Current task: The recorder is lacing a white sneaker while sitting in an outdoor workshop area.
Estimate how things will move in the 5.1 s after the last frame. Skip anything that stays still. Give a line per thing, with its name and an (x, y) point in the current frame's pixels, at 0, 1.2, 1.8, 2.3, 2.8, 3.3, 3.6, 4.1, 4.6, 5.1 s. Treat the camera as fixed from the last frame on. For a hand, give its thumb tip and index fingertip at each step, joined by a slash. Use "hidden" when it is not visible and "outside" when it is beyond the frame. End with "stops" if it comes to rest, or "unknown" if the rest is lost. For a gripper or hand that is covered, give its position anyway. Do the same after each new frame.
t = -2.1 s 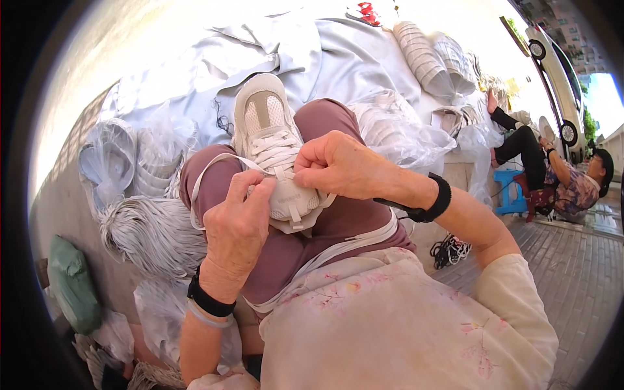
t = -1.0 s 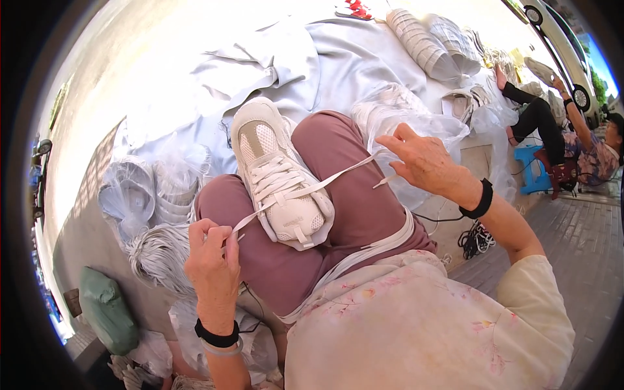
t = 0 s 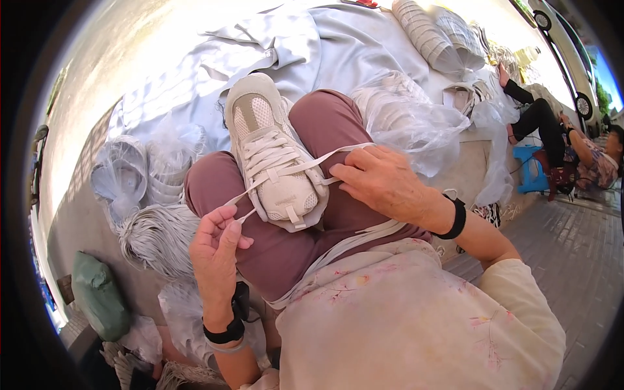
left hand: (234, 223)/(235, 216) (234, 194)/(239, 196) (236, 188)/(240, 195) (237, 190)/(239, 197) (240, 191)/(242, 200) (247, 194)/(249, 200) (249, 192)/(251, 197) (259, 209)/(244, 191) (259, 206)/(249, 186) (250, 200)/(245, 188)
right hand: (347, 188)/(345, 178) (319, 167)/(313, 164) (318, 159)/(321, 159) (318, 158)/(322, 161) (317, 166)/(326, 169) (316, 168)/(319, 163) (325, 183)/(321, 153) (324, 178)/(310, 159) (308, 184)/(303, 168) (274, 209)/(272, 201)

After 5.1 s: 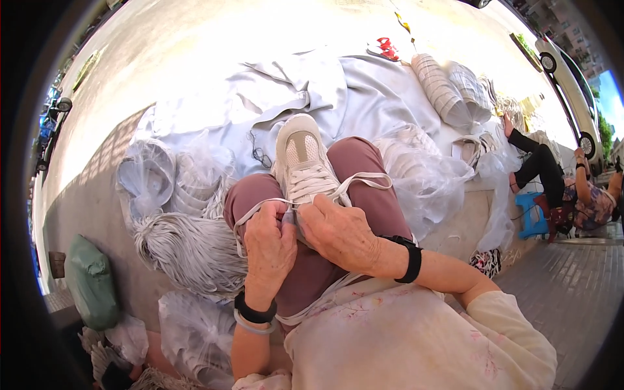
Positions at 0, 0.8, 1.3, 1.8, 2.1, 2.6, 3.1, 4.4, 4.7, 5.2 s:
left hand: (286, 219)/(284, 208) (311, 233)/(312, 234) (334, 247)/(339, 261) (343, 272)/(339, 283) (395, 297)/(379, 308) (307, 264)/(316, 273) (308, 250)/(320, 255) (113, 288)/(122, 303) (124, 287)/(126, 277) (277, 243)/(279, 230)
right hand: (308, 229)/(308, 221) (354, 358)/(362, 345) (347, 351)/(350, 345) (363, 246)/(358, 255) (327, 238)/(316, 255) (345, 306)/(344, 313) (339, 340)/(333, 329) (383, 165)/(381, 176) (383, 160)/(379, 166) (380, 225)/(370, 222)

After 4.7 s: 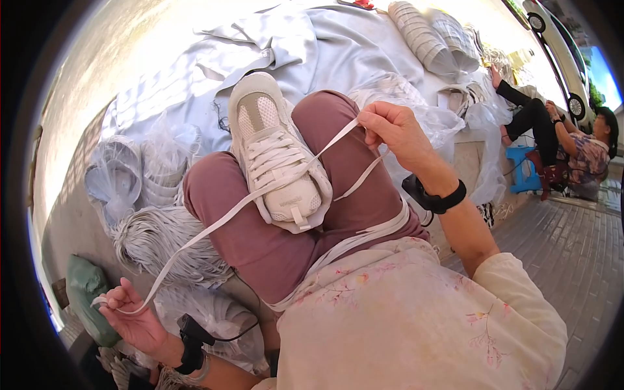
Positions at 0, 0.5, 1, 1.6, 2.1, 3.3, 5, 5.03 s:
left hand: (109, 311)/(108, 300) (246, 230)/(247, 213) (243, 217)/(246, 215) (240, 203)/(243, 204) (249, 194)/(252, 199) (254, 205)/(255, 187) (307, 245)/(313, 228) (303, 249)/(314, 235)
right hand: (362, 116)/(358, 122) (364, 192)/(352, 189) (348, 173)/(351, 170) (332, 168)/(336, 165) (325, 165)/(330, 164) (329, 186)/(314, 172) (326, 251)/(320, 240) (332, 245)/(324, 233)

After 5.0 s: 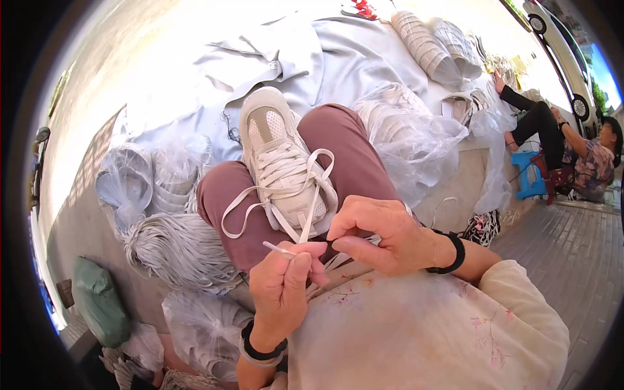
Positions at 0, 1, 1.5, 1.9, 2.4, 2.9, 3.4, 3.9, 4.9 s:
left hand: (308, 256)/(318, 243) (206, 247)/(221, 246) (249, 229)/(249, 219) (236, 222)/(236, 214) (259, 225)/(251, 217) (251, 224)/(250, 219) (253, 218)/(252, 215) (257, 215)/(255, 214) (264, 220)/(259, 217)
right hand: (335, 252)/(328, 241) (352, 205)/(349, 208) (361, 168)/(359, 160) (349, 191)/(340, 183) (346, 189)/(343, 184) (343, 193)/(342, 188) (349, 192)/(349, 189) (347, 184)/(351, 185) (345, 195)/(348, 194)

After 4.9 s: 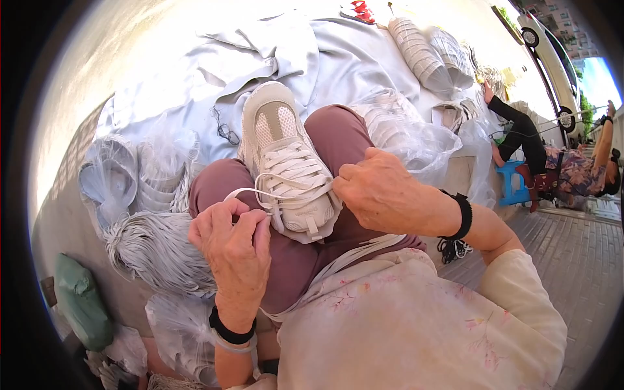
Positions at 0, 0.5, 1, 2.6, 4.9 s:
white sneaker: (288, 163) (285, 166) (285, 164) (293, 160) (275, 171)
left hand: (264, 223)/(259, 220) (261, 228)/(256, 213) (259, 226)/(265, 213) (262, 177)/(264, 185) (298, 245)/(297, 234)
right hand: (348, 199)/(351, 199) (338, 189)/(345, 193) (332, 198)/(335, 191) (341, 208)/(344, 188) outside

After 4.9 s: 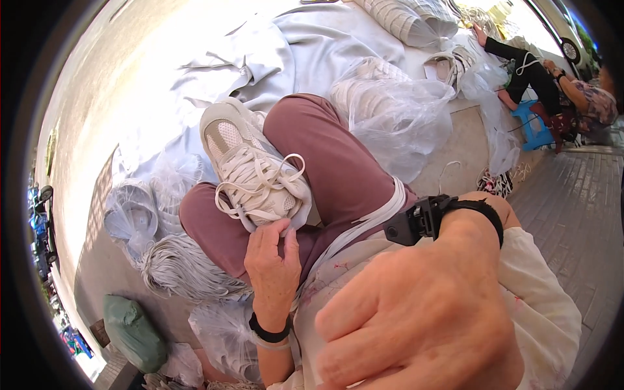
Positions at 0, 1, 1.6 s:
left hand: (290, 232)/(285, 222) (306, 233)/(302, 213) (291, 238)/(290, 227)
right hand: outside outside (327, 202)/(327, 196)

